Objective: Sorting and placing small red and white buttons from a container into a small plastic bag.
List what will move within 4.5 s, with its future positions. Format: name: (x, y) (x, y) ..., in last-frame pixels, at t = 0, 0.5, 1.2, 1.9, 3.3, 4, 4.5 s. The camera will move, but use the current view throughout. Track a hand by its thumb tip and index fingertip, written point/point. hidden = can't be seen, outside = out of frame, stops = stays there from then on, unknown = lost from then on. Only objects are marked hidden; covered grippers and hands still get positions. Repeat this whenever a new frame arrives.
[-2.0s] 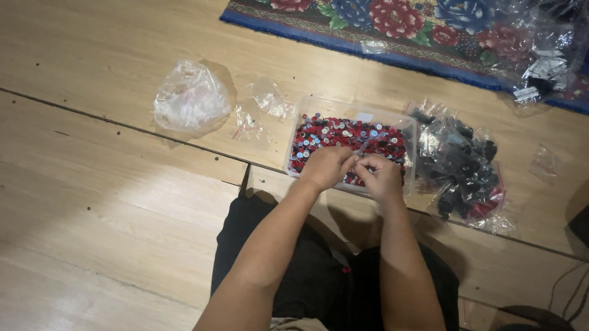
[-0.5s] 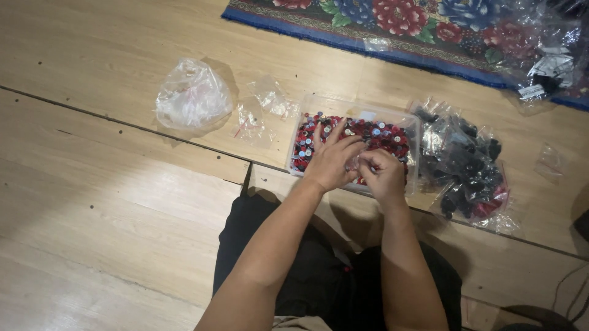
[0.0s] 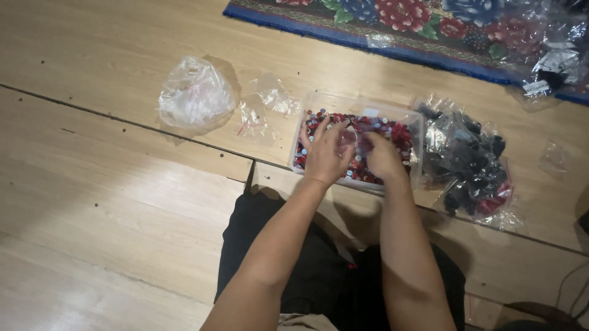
small clear zip bag: (347, 141) (349, 149) (355, 157) (354, 152) (354, 156) (350, 148) (353, 148)
left hand: (350, 150)/(346, 125) (352, 154)/(349, 142) (353, 165)/(355, 149) (353, 159)/(353, 148) (350, 164)/(356, 143) (349, 157)/(349, 139) (351, 155)/(351, 140)
right hand: (372, 156)/(365, 137) (359, 179)/(356, 170) (384, 159)/(385, 155) (387, 176)/(377, 166) (356, 157)/(352, 154) (378, 181)/(364, 185) (375, 155)/(366, 151)

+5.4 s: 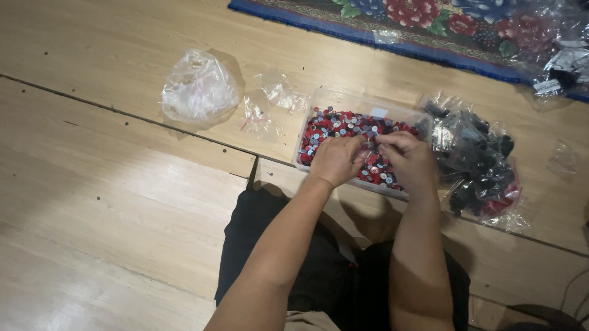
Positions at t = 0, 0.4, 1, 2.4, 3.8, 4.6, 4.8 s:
right hand: (384, 148)/(378, 137) (379, 147)/(367, 142) (388, 164)/(382, 159) (391, 162)/(389, 151) (384, 163)/(379, 158) (389, 167)/(381, 166) (391, 164)/(386, 159)

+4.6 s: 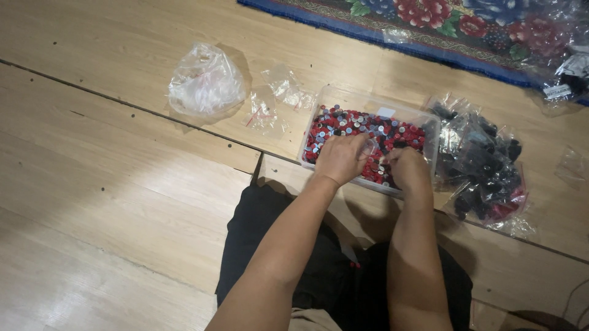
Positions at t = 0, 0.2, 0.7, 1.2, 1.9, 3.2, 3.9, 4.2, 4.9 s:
right hand: (394, 164)/(386, 164) (396, 162)/(390, 156) (392, 162)/(389, 150) (384, 162)/(379, 156) (405, 147)/(404, 137) (399, 156)/(395, 150) (400, 144)/(396, 142) (395, 139)/(391, 131) (405, 151)/(405, 140)

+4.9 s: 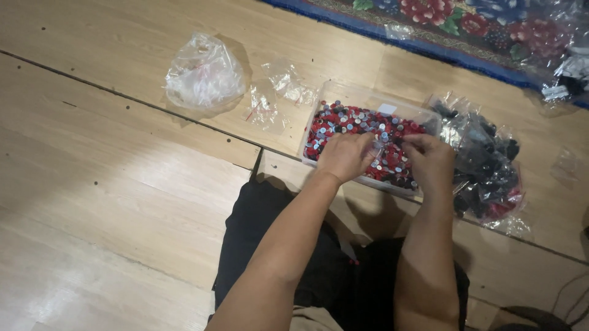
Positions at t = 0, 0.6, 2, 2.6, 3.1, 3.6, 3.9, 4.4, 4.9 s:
right hand: (407, 150)/(406, 139) (392, 158)/(386, 154) (388, 159)/(388, 149) (396, 157)/(387, 152) (389, 163)/(386, 156) (386, 163)/(386, 159) (404, 138)/(409, 130) (382, 152)/(374, 128) (394, 151)/(391, 147)

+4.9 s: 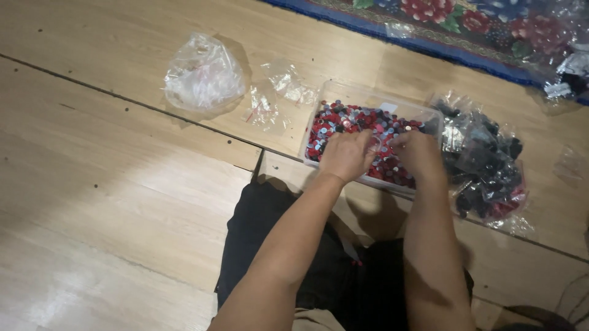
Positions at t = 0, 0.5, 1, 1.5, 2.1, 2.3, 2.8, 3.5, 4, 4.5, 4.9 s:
right hand: (395, 151)/(392, 147) (402, 140)/(401, 139) (374, 169)/(372, 166) (400, 148)/(397, 143) (396, 167)/(392, 163) (404, 159)/(397, 151) (403, 149)/(397, 141) (393, 156)/(396, 152) (390, 175)/(389, 169) (396, 153)/(396, 147) (399, 150)/(398, 145)

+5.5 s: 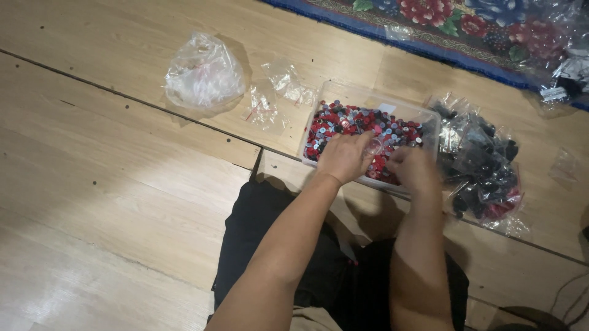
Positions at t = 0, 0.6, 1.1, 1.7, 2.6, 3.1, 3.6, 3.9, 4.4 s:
small clear zip bag: (373, 148) (373, 149) (334, 120) (327, 115) (334, 120) (351, 131) (358, 134) (353, 135) (340, 138)
left hand: (372, 155)/(371, 135) (372, 157)/(372, 136) (331, 132)/(329, 110) (326, 123)/(322, 99) (331, 129)/(329, 108) (347, 142)/(350, 119) (353, 145)/(360, 120) (351, 145)/(358, 125) (340, 152)/(337, 122)
right hand: (390, 166)/(390, 160) (396, 146)/(390, 137) (341, 167)/(338, 149) (330, 154)/(329, 148) (345, 154)/(341, 150) (386, 134)/(383, 130) (380, 126)/(372, 117) (400, 155)/(401, 148) (406, 156)/(410, 147)

